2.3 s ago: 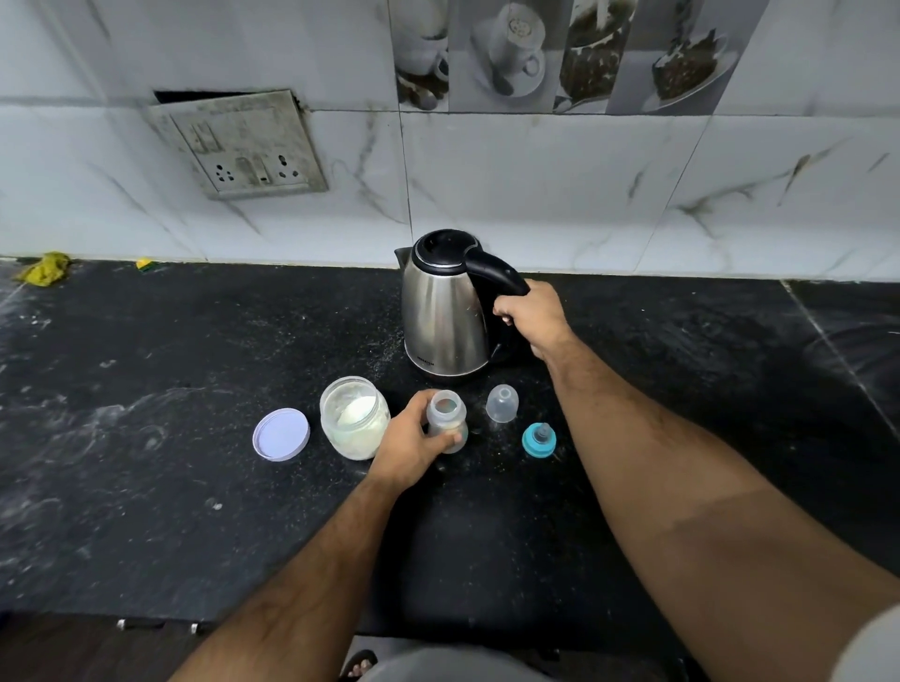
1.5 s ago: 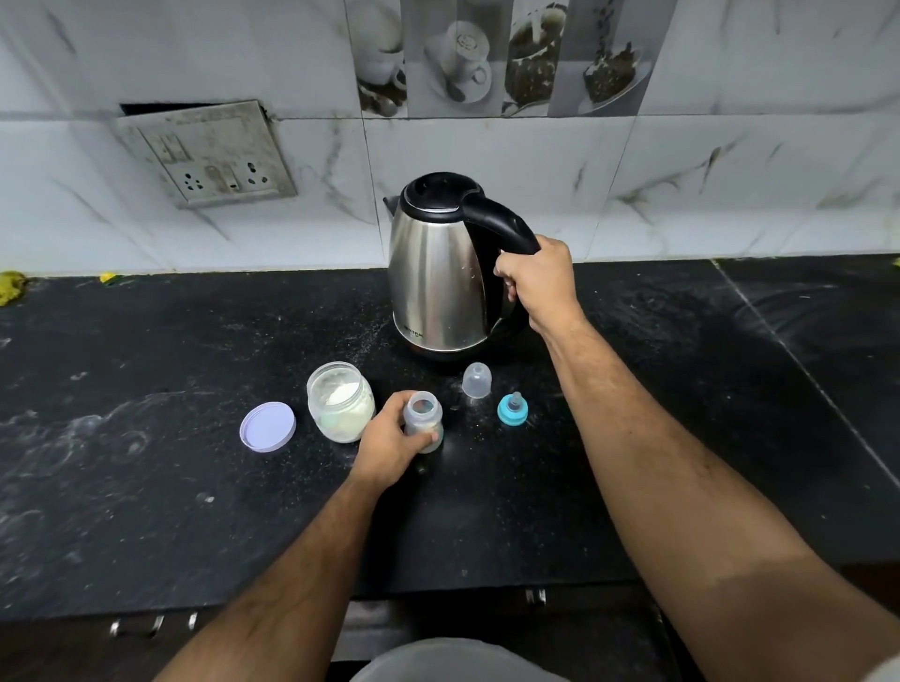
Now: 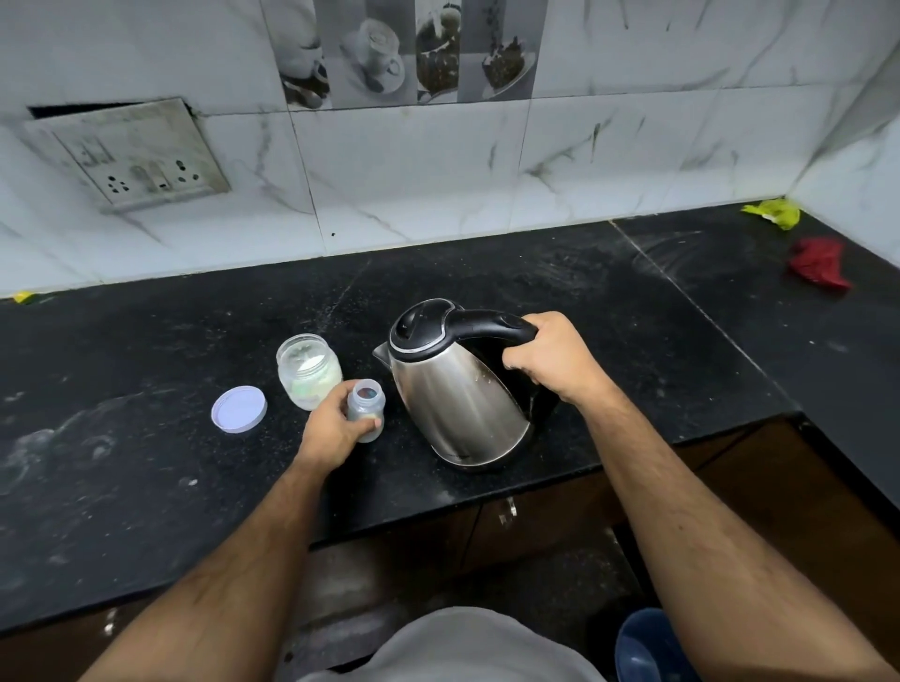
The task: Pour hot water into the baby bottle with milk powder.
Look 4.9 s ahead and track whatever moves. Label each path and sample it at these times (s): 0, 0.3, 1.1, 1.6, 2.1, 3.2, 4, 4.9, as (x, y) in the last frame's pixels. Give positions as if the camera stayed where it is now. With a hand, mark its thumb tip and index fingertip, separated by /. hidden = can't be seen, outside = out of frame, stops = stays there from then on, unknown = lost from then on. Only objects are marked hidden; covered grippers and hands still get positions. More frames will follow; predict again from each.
right hand: (510, 364)/(521, 356) (512, 366)/(520, 356) (499, 354)/(511, 341) (494, 349)/(500, 339) (495, 346)/(500, 335) stops

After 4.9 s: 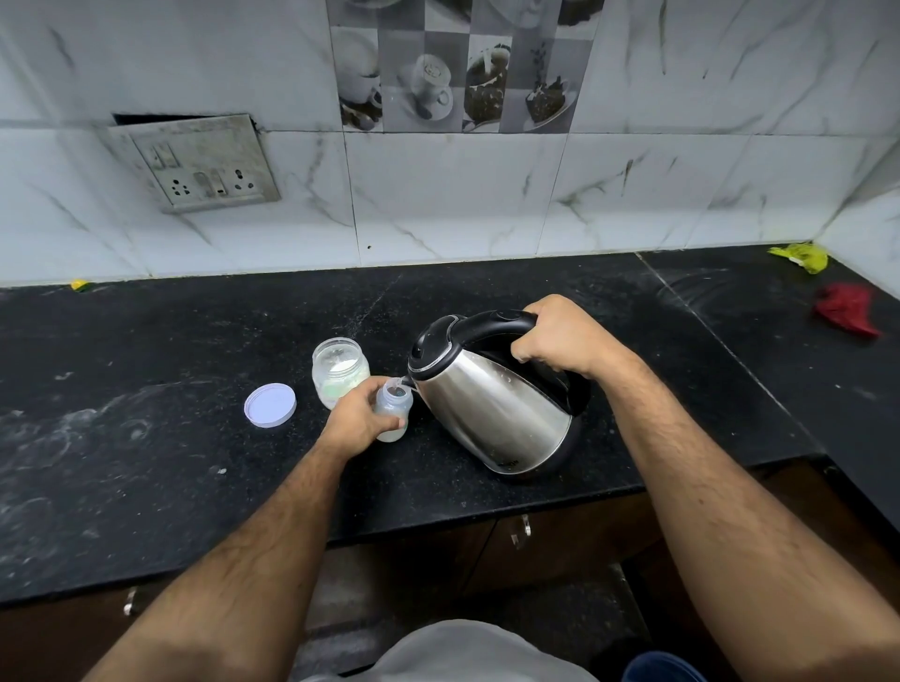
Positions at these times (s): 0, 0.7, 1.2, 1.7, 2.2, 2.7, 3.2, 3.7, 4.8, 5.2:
steel electric kettle: (492, 398) (493, 398) (494, 397) (495, 398) (492, 397) (490, 396) (490, 398) (483, 402) (437, 268) (419, 260)
clear plastic baby bottle: (392, 409) (393, 407) (394, 406) (393, 406) (394, 405) (392, 403) (391, 405) (393, 400) (403, 402) (414, 384)
left hand: (403, 428)/(400, 389) (400, 425)/(397, 387) (401, 425)/(398, 387) (401, 422)/(398, 384) (401, 423)/(398, 384) (401, 421)/(399, 382) (399, 422)/(397, 384) (403, 418)/(397, 379) (412, 417)/(405, 385) (425, 397)/(415, 369)
right hand: (525, 357)/(530, 347) (525, 357)/(534, 346) (526, 357)/(536, 344) (526, 356)/(535, 343) (526, 356)/(535, 344) (523, 354)/(530, 342) (523, 354)/(530, 345) (531, 362)/(534, 354) (485, 261)/(490, 256) (456, 252)/(462, 247)

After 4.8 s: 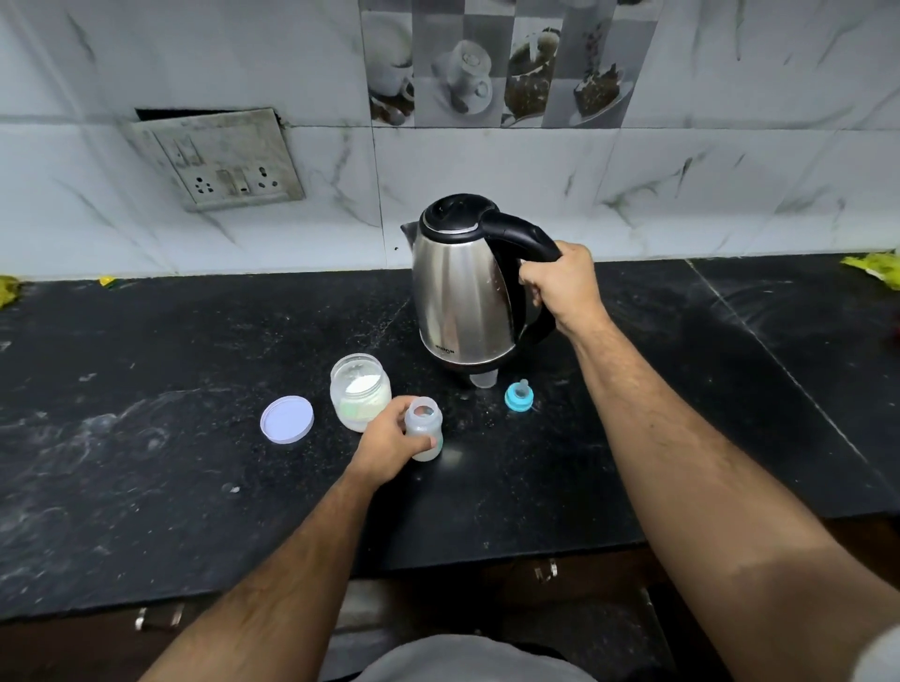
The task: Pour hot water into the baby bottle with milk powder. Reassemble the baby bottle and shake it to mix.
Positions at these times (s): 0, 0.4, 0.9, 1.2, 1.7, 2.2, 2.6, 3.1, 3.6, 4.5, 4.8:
steel electric kettle: (468, 288) (446, 276) (438, 288) stops
clear plastic baby bottle: (425, 429) (437, 409) (439, 400) (438, 396) (439, 396) (439, 397) (441, 404) (442, 410) (442, 418) (442, 424) (440, 425)
teal bottle ring with nipple: (519, 397) (519, 397) (519, 397) (519, 397) (519, 397) (519, 397) (519, 397) (517, 391) (459, 382) (437, 396) (439, 397)
left hand: (433, 446)/(427, 410) (449, 424)/(439, 391) (448, 417)/(440, 383) (448, 414)/(440, 378) (448, 415)/(441, 376) (450, 416)/(443, 380) (450, 422)/(446, 384) (450, 429)/(446, 390) (450, 434)/(442, 398) stops
right hand: (522, 281)/(529, 276) (489, 267)/(497, 260) (477, 279)/(483, 272) (478, 288)/(480, 278) (489, 286)/(486, 269) (497, 334)/(516, 312) (504, 382)/(525, 363) (512, 401)/(521, 384) (460, 398)/(451, 365) (433, 408)/(447, 389) (439, 417)/(435, 377)

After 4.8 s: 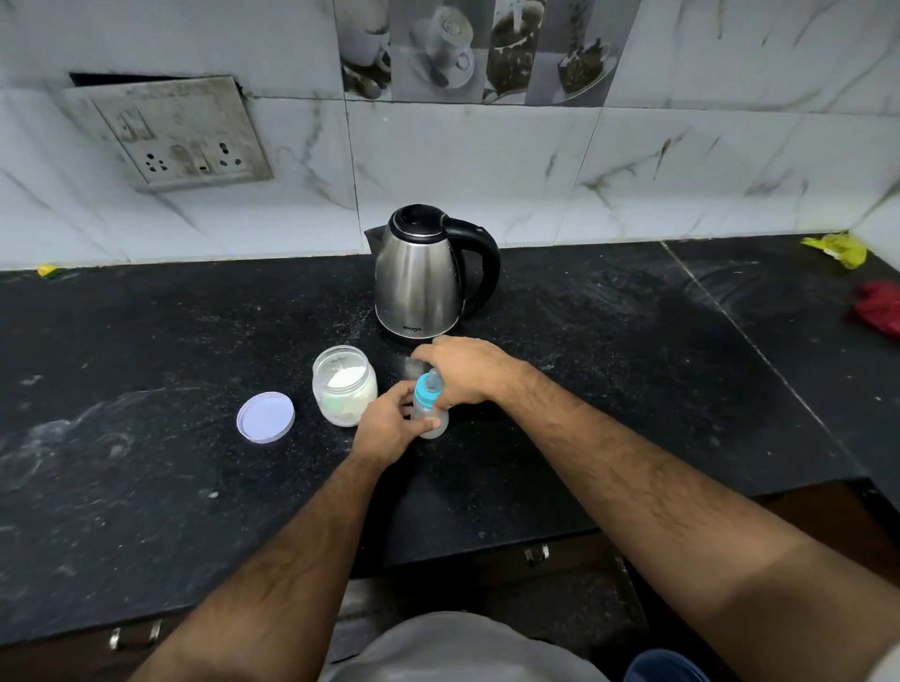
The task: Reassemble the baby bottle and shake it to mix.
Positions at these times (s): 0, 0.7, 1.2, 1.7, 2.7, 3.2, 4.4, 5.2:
right hand: (431, 408)/(424, 367) (429, 397)/(437, 375) (431, 396)/(434, 376) (423, 399)/(438, 384) (438, 406)/(419, 385) (421, 405)/(437, 383) (421, 410)/(435, 371) (473, 369)/(474, 332)

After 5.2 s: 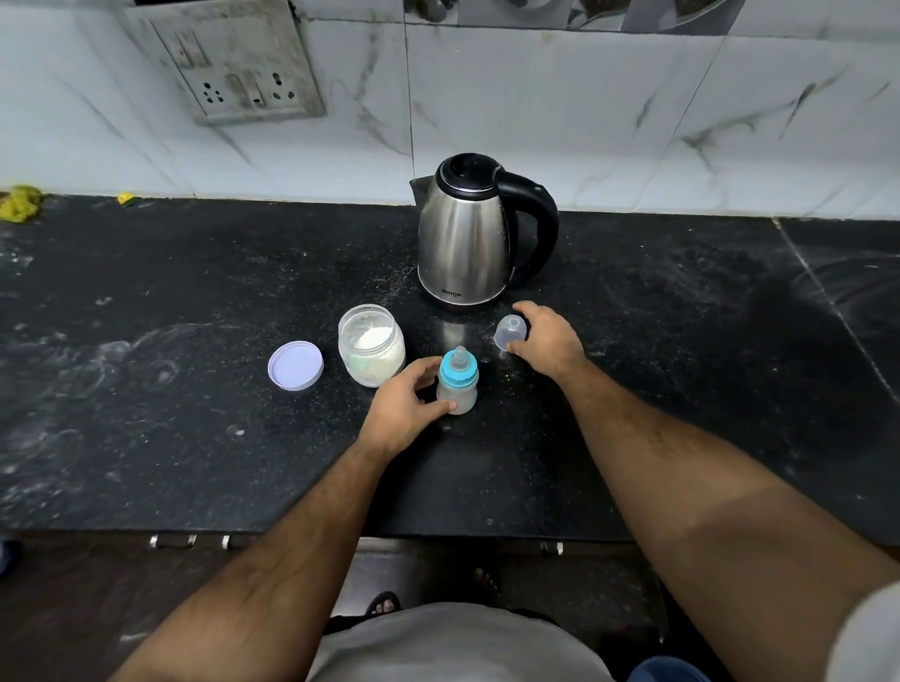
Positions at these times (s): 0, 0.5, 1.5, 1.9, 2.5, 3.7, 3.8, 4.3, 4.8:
clear plastic baby bottle: (457, 394) (457, 394) (453, 395) (452, 396) (452, 396) (468, 398) (474, 394) (495, 380) (510, 379)
teal bottle ring with nipple: (458, 368) (459, 368) (458, 371) (457, 372) (456, 373) (491, 353) (500, 349) (527, 335) (547, 329)
clear dome bottle cap: (510, 333) (490, 326) (456, 359) (458, 359) (460, 359) (499, 335) (510, 331) (540, 317) (563, 310)
left hand: (456, 408)/(445, 362) (458, 407)/(449, 363) (458, 404)/(452, 362) (459, 403)/(454, 366) (451, 406)/(447, 360) (454, 419)/(462, 377) (462, 419)/(469, 374) (445, 442)/(429, 393) (427, 490)/(409, 421)
right hand: (510, 346)/(518, 305) (486, 339)/(494, 305) (460, 380)/(452, 340) (463, 379)/(459, 337) (462, 383)/(460, 331) (467, 376)/(529, 307) (470, 374)/(532, 302) (494, 358)/(553, 286) (519, 356)/(583, 286)

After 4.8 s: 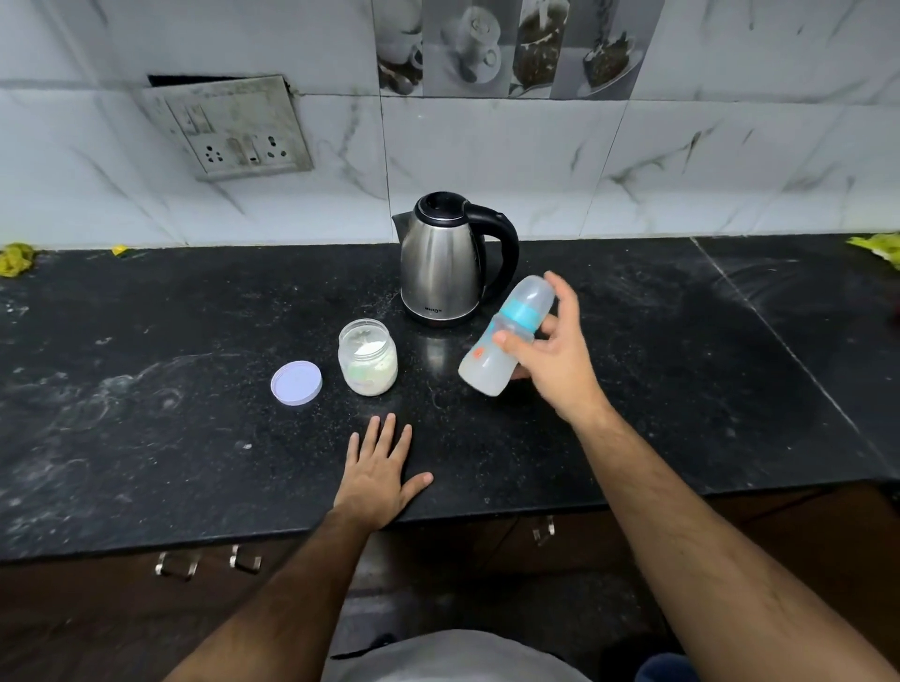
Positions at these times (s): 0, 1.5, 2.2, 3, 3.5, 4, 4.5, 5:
clear plastic baby bottle: (494, 359) (503, 361) (488, 379) (485, 376) (487, 377) (484, 388) stops
teal bottle ring with nipple: (519, 315) (535, 316) (511, 333) (508, 328) (508, 329) (501, 338) (500, 342) (507, 338)
clear dome bottle cap: (530, 297) (549, 301) (520, 312) (518, 307) (517, 308) (509, 317) (508, 321) (514, 317)
right hand: (500, 337)/(543, 280) (512, 339)/(553, 288) (496, 349)/(531, 294) (491, 348)/(530, 289) (494, 349)/(531, 290) (491, 358)/(523, 299) stops

